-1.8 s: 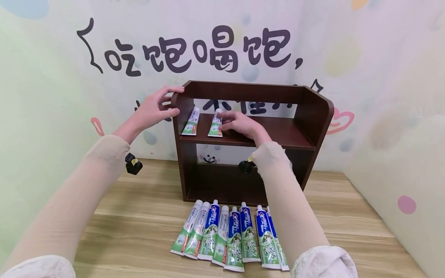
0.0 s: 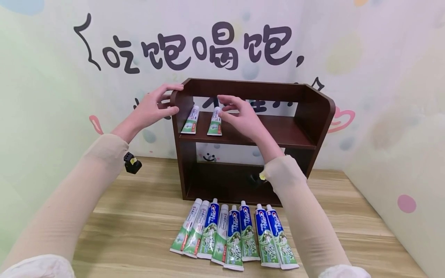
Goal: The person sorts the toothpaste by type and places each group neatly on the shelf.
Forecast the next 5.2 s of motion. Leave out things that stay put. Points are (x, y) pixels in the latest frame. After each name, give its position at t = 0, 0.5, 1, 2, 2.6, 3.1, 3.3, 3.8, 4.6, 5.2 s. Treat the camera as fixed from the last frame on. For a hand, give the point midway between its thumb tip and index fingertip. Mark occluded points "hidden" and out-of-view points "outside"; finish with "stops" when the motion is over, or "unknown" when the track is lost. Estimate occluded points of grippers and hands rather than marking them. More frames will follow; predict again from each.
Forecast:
blue and green Crest toothpaste tube: (234, 239) (234, 239) (234, 239) (234, 239) (234, 239) (234, 239) (232, 248) (234, 242) (244, 239) (247, 241)
blue and green Crest toothpaste tube: (248, 232) (248, 232) (248, 232) (248, 232) (248, 232) (248, 232) (248, 232) (246, 216) (252, 230) (258, 231)
blue and green Crest toothpaste tube: (266, 236) (266, 236) (266, 236) (266, 236) (266, 236) (266, 236) (266, 236) (256, 225) (259, 220) (272, 238)
blue and green Crest toothpaste tube: (280, 237) (280, 237) (280, 237) (280, 237) (280, 237) (280, 237) (280, 237) (272, 230) (278, 224) (287, 233)
right hand: (218, 105) (222, 118) (221, 140) (211, 189) (212, 210) (212, 221) (213, 223) (220, 226) (228, 229) (224, 226)

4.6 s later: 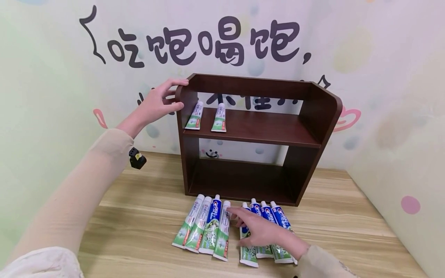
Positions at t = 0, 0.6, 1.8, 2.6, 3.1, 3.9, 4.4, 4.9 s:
white and green toothpaste tube: (223, 231) (223, 231) (224, 233) (223, 229) (225, 221) (229, 208) (240, 182) (246, 151)
blue and green Crest toothpaste tube: (270, 218) (284, 236) stops
blue and green Crest toothpaste tube: (284, 222) (292, 231) stops
right hand: (231, 225) (227, 223) (219, 220) (222, 216) (226, 207) (229, 194) (240, 169) (248, 140)

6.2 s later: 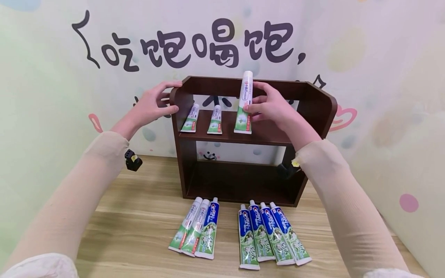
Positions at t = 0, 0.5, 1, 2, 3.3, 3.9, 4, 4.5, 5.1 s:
white and green toothpaste tube: (245, 103) (244, 102) (243, 107) (243, 115) (241, 123) stops
right hand: (247, 95) (247, 96) (246, 101) (245, 109) (240, 117) (240, 118) (240, 118) (240, 118) (241, 107)

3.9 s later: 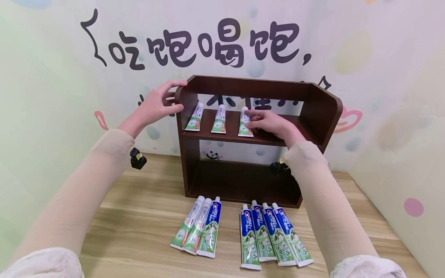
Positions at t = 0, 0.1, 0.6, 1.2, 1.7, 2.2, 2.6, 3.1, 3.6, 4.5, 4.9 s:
right hand: (244, 118) (244, 118) (244, 118) (245, 107) (237, 97) (222, 109) (214, 122) (206, 140) (202, 156) (196, 187) (196, 198)

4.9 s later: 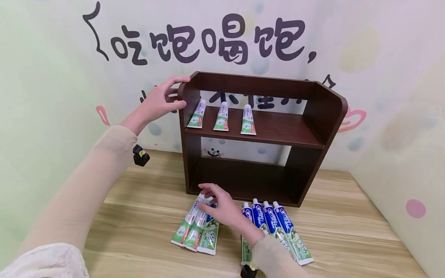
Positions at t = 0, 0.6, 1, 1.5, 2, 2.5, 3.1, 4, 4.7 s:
blue and green Crest toothpaste tube: (211, 225) (211, 225) (210, 227) (223, 229) (233, 232) stops
right hand: (198, 195) (199, 208) (201, 217) (213, 223) (221, 224) (208, 214) (201, 199) (203, 208) (203, 210)

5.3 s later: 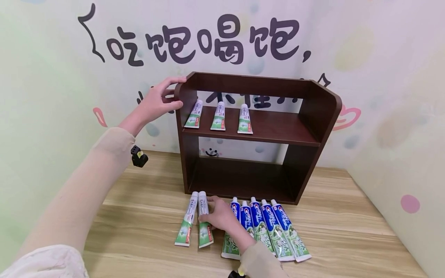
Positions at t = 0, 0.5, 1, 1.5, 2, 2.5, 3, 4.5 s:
white and green toothpaste tube: (204, 220) (204, 207) (209, 201) (218, 188) (226, 179) (233, 169) (240, 153) (264, 116)
right hand: (203, 208) (204, 196) (210, 191) (219, 179) (227, 170) (233, 159) (242, 144) (266, 109)

